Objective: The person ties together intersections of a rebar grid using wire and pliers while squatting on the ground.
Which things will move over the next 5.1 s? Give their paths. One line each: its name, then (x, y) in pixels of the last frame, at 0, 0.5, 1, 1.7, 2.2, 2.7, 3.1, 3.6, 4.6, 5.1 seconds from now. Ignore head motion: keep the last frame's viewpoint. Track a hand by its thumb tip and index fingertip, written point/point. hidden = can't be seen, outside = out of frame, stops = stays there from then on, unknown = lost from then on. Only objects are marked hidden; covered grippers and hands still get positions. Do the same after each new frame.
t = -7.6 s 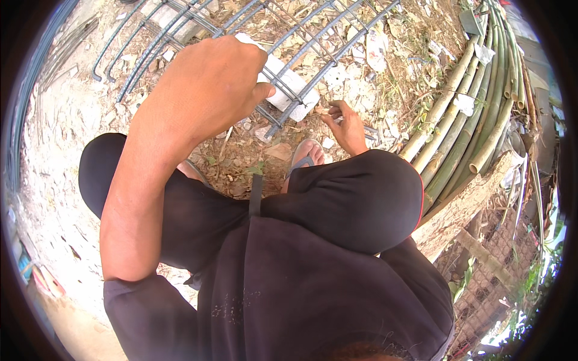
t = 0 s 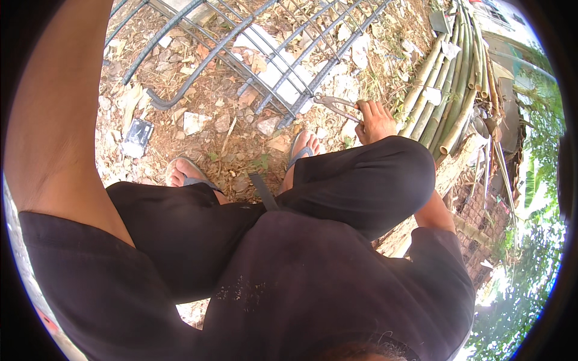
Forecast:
metal pliers: (338, 106) (338, 115) (340, 124) (365, 131) hidden hidden hidden hidden hidden hidden
right hand: (358, 124)/(358, 105) (336, 136)/(345, 136) (343, 130)/(339, 134) (365, 138)/(375, 134) (378, 77)/(377, 73) (350, 42)/(344, 38) (373, 29)/(371, 24) outside outside (512, 49)/(513, 51)

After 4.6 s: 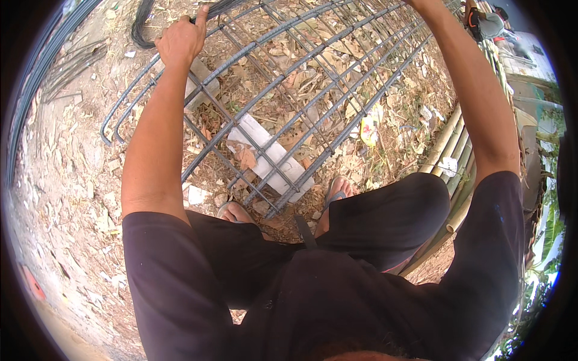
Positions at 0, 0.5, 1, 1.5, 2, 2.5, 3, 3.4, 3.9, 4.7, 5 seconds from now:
thin strand of tie wire: hidden hidden hidden outside outside (352, 1) (346, 1) (373, 27) (410, 34) (243, 38) (218, 115)
left hand: (206, 11)/(187, 21) (207, 7)/(184, 16) (464, 3)/outside unknown
right hand: outside (533, 108)/(535, 109) unknown

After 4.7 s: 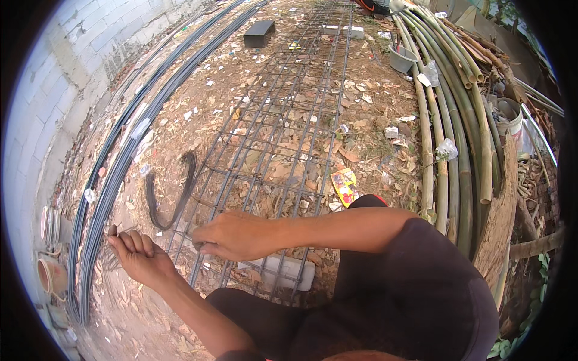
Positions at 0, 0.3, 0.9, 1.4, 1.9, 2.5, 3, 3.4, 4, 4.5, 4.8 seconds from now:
thin strand of tie wire: (179, 235) (190, 265) (180, 219) (214, 262) (179, 242) (182, 257) (165, 241) (212, 214) (261, 190) (345, 213) (344, 210)
left hand: (109, 236)/(112, 224) (116, 235)/(121, 224) (115, 237)/(120, 229) (125, 227)/(131, 219) (118, 230)/(122, 223) (132, 228)/(131, 216) (122, 244)/(125, 243) (148, 215)/(157, 216) (247, 202)/(251, 205) (292, 244)/(286, 247) (283, 236)/(279, 242)
right hand: (212, 254)/(210, 245) (268, 285)/(262, 277) (259, 178)/(260, 172) (326, 256)/(314, 253) (248, 237)/(261, 234) (318, 294)/(319, 292) (261, 182)/(265, 204) (244, 223)/(233, 203) (279, 170)/(275, 171) (350, 214)/(346, 214) (348, 205)/(344, 206)

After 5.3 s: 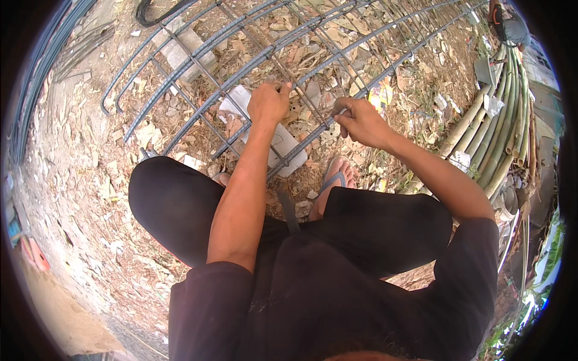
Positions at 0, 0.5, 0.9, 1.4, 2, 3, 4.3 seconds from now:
thin strand of tie wire: (327, 113) (302, 103) (289, 93) (289, 89) (288, 87) (281, 80) (293, 85)
left hand: (288, 85)/(279, 96) (280, 82)/(272, 94) (282, 85)/(276, 98) (282, 87)/(279, 96) (282, 86)/(278, 85) (280, 87)/(273, 83) (286, 89)/(281, 86)
right hand: (336, 116)/(335, 116) (312, 114)/(310, 119) (296, 103)/(298, 106) (302, 100)/(304, 93) (305, 99)/(304, 91) (298, 80)/(297, 75) (320, 89)/(312, 78)

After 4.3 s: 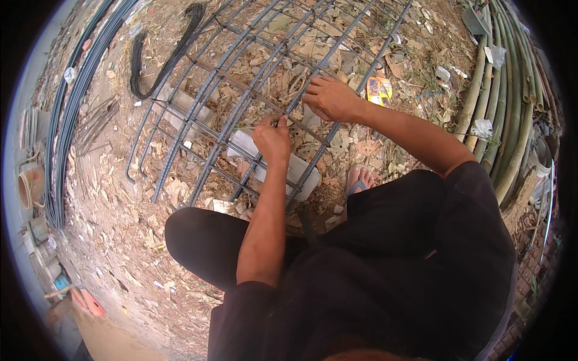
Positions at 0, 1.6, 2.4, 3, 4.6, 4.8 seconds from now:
thin strand of tie wire: (289, 112) (286, 115) (303, 111) (298, 102) (270, 115) (277, 122)
left hand: (283, 118)/(279, 117) (283, 117)/(278, 114) (294, 117)/(290, 118) (298, 113)/(296, 110) (267, 121)/(261, 111) (273, 128)/(271, 120)
right hand: (314, 108)/(304, 99) (306, 125)/(309, 119) (328, 123)/(335, 128) (312, 99)/(316, 97) (401, 208)/(408, 204) (431, 193)/(437, 189)

